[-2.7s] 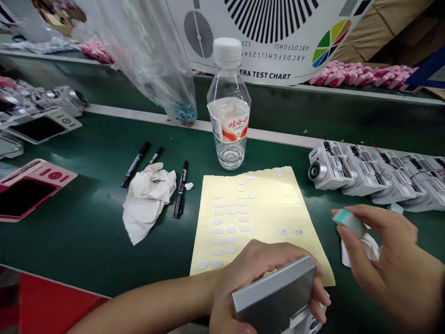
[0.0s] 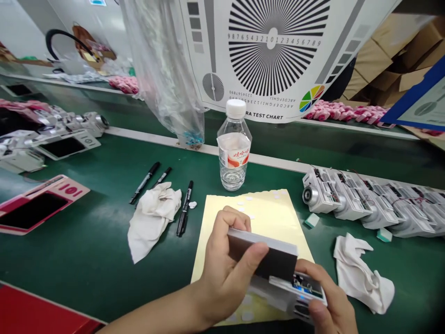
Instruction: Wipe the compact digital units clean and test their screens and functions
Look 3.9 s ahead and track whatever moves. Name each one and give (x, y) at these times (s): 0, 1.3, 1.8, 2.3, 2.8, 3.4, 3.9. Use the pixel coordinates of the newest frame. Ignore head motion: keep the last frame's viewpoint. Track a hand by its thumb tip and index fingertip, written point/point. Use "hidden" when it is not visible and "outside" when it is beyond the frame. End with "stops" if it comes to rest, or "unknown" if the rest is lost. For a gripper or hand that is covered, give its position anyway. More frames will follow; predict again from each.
white flip-screen compact camera: (273, 276) (306, 251) (306, 250) (296, 243) (294, 241) (291, 242) (289, 244)
left hand: (261, 243)/(248, 233) (283, 269)/(292, 229) (280, 260)/(281, 209) (275, 256)/(277, 219) (268, 249)/(279, 214) (265, 248)/(279, 216) (264, 249)/(281, 216)

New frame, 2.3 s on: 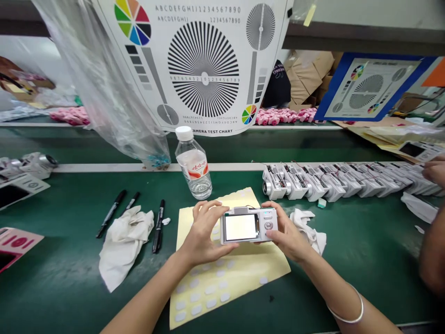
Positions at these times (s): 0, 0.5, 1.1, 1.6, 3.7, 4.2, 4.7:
white flip-screen compact camera: (249, 225) (248, 225) (247, 226) (246, 228) (367, 277) (233, 243) (225, 244)
left hand: (237, 241)/(231, 211) (232, 237)/(233, 207) (230, 238)/(233, 209) (230, 239)/(235, 209) (207, 197)/(224, 206) unknown
right hand: (264, 232)/(263, 206) (262, 229)/(263, 207) (259, 231)/(260, 208) (258, 233)/(258, 209) (314, 238)/(276, 211) (257, 221)/(253, 218) unknown

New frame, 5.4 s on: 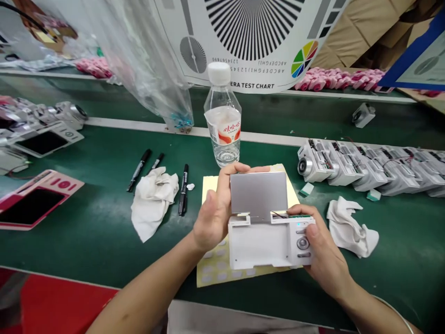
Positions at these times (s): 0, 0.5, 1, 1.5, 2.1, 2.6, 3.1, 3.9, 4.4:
white flip-screen compact camera: (268, 227) (265, 229) (266, 226) (268, 231) (265, 231) (277, 217) (278, 218) (272, 231) (304, 260)
left hand: (212, 181)/(248, 171) (203, 192)/(249, 176) (209, 187)/(249, 173) (205, 206)/(251, 175) (215, 243)/(264, 179) (237, 185)/(250, 167) (250, 175)/(272, 194) (236, 175)/(278, 187) unknown
right hand: (306, 219)/(288, 213) (305, 219)/(289, 213) (307, 221)/(288, 214) (310, 228)/(291, 217) (295, 206)/(283, 207) (310, 200)/(294, 199) (301, 199)/(290, 201) (300, 210)/(285, 203) (351, 214)/(331, 204)

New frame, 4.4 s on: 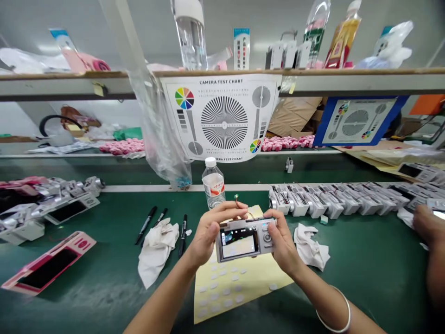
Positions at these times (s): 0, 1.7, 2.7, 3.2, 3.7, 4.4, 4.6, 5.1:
white flip-screen compact camera: (246, 239) hidden hidden hidden hidden (254, 229) stops

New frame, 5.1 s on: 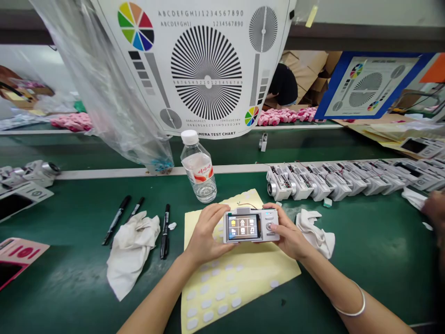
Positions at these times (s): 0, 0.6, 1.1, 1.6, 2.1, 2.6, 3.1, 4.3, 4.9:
right hand: (269, 226)/(265, 208) (269, 225)/(264, 208) (266, 225)/(263, 210) (266, 225)/(263, 211) (266, 225)/(263, 208) (268, 238)/(263, 208) (266, 233)/(265, 211) (266, 228)/(265, 211) (267, 228)/(266, 211)

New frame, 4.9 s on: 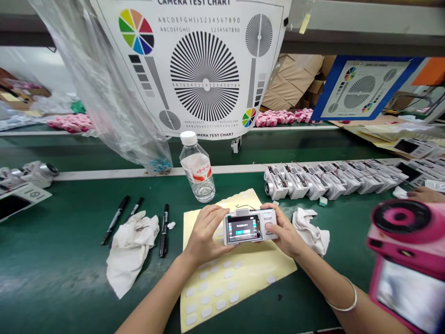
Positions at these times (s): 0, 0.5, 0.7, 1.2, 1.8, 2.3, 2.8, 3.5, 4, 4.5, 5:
white flip-screen compact camera: (250, 227) (249, 226) (249, 225) (247, 225) (244, 224) (238, 219) (238, 217) hidden hidden (240, 214) (240, 214)
pink flip-screen compact camera: (409, 250) (409, 250) (409, 250) (409, 250) (409, 250) (409, 250) (346, 222) (254, 224) (244, 221) (249, 243) (255, 243)
left hand: (238, 240)/(233, 211) (238, 238)/(233, 210) (236, 237)/(232, 210) (233, 234)/(230, 208) (229, 231)/(227, 208) (231, 228)/(222, 208) (229, 225)/(222, 202) (206, 223)/(230, 208) (200, 220)/(223, 201) (232, 293)/(237, 219) (264, 298)/(238, 232)
right hand: (264, 225)/(262, 209) (263, 224)/(261, 208) (263, 225)/(261, 208) (262, 225)/(259, 208) (259, 226)/(256, 206) (339, 229)/(347, 209) (361, 236)/(342, 224) (273, 203)/(256, 217) (265, 235)/(252, 221) (285, 259)/(270, 227) (276, 215)/(261, 224)

